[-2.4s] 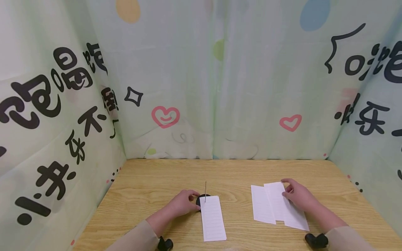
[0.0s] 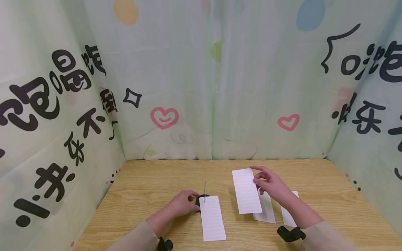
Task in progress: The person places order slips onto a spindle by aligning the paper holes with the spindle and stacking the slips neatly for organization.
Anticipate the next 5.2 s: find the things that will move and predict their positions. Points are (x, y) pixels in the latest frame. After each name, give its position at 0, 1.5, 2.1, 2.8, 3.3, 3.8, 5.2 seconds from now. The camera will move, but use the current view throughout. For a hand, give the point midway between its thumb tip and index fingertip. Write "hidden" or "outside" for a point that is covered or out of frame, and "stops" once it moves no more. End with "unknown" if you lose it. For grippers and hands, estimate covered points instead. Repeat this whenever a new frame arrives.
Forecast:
white lined order slip: (247, 191) (223, 191) (218, 196) (214, 200) (213, 201) stops
left hand: (206, 200) (203, 188) (207, 177) (211, 179) (210, 181) stops
right hand: (256, 172) (233, 171) (226, 175) (223, 179) (222, 180) stops

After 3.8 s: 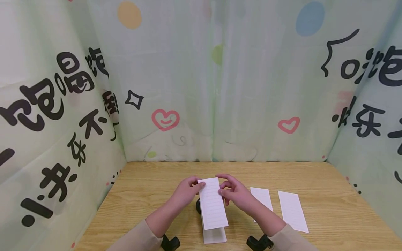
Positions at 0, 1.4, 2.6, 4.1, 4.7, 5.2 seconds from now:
white lined order slip: (212, 204) (211, 204) (212, 211) (214, 221) stops
left hand: (211, 182) (210, 184) (209, 191) (207, 201) stops
right hand: (221, 182) (220, 182) (221, 191) (220, 200) (221, 201) (225, 200)

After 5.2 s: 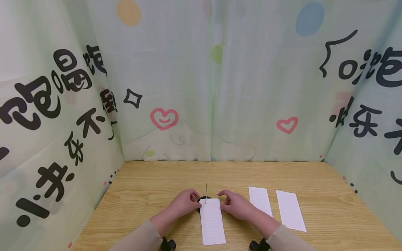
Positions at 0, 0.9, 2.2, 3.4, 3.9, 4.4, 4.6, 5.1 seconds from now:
white lined order slip: (261, 202) (261, 202) (260, 205) (258, 203) (252, 201) (246, 199) (242, 197) (229, 196)
left hand: (206, 200) (206, 202) (206, 202) (207, 202) (205, 201) (203, 192) (203, 189) (206, 183)
right hand: (224, 200) (258, 191) (266, 194) (266, 185) (261, 183) (254, 180) (250, 178) (237, 176)

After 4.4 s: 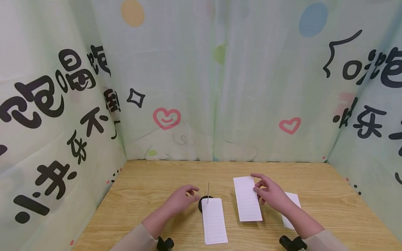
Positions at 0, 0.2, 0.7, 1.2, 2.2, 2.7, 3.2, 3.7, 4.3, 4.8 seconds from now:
white lined order slip: (247, 199) (244, 197) (230, 195) (219, 199) (215, 202) (214, 202) (214, 203) (215, 202) (215, 203) (214, 206)
left hand: (205, 192) (205, 189) (208, 183) (209, 177) (214, 181) (215, 181) (216, 180) (215, 181) (214, 183) (213, 185)
right hand: (256, 181) (252, 179) (239, 176) (228, 179) (225, 182) (224, 182) (225, 182) (225, 182) (224, 183) (224, 185)

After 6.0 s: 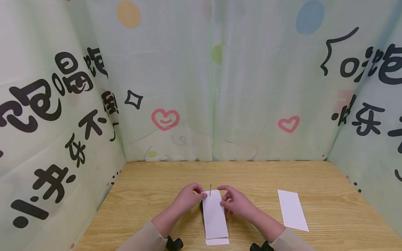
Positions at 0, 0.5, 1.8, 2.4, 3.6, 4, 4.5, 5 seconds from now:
white lined order slip: (215, 213) (216, 217) (216, 223) stops
left hand: (210, 193) (211, 196) (211, 201) stops
right hand: (223, 194) (224, 197) (225, 203) (233, 201) (292, 191) (299, 195) (297, 196) (296, 197)

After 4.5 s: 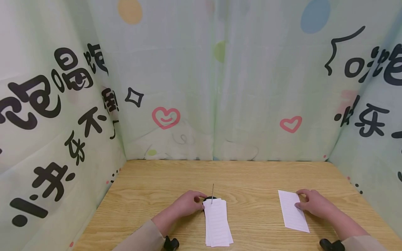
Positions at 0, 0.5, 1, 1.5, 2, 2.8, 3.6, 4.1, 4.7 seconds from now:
white lined order slip: (293, 211) (294, 211) (294, 212) (292, 208) (282, 206) (267, 205) (250, 201) (240, 199) (229, 199)
left hand: (212, 201) (212, 201) (212, 201) (212, 201) (211, 201) (211, 198) (209, 189) (209, 185) (211, 179)
right hand: (298, 197) (297, 197) (297, 194) (298, 189) (288, 186) (273, 183) (257, 180) (248, 178) (239, 177)

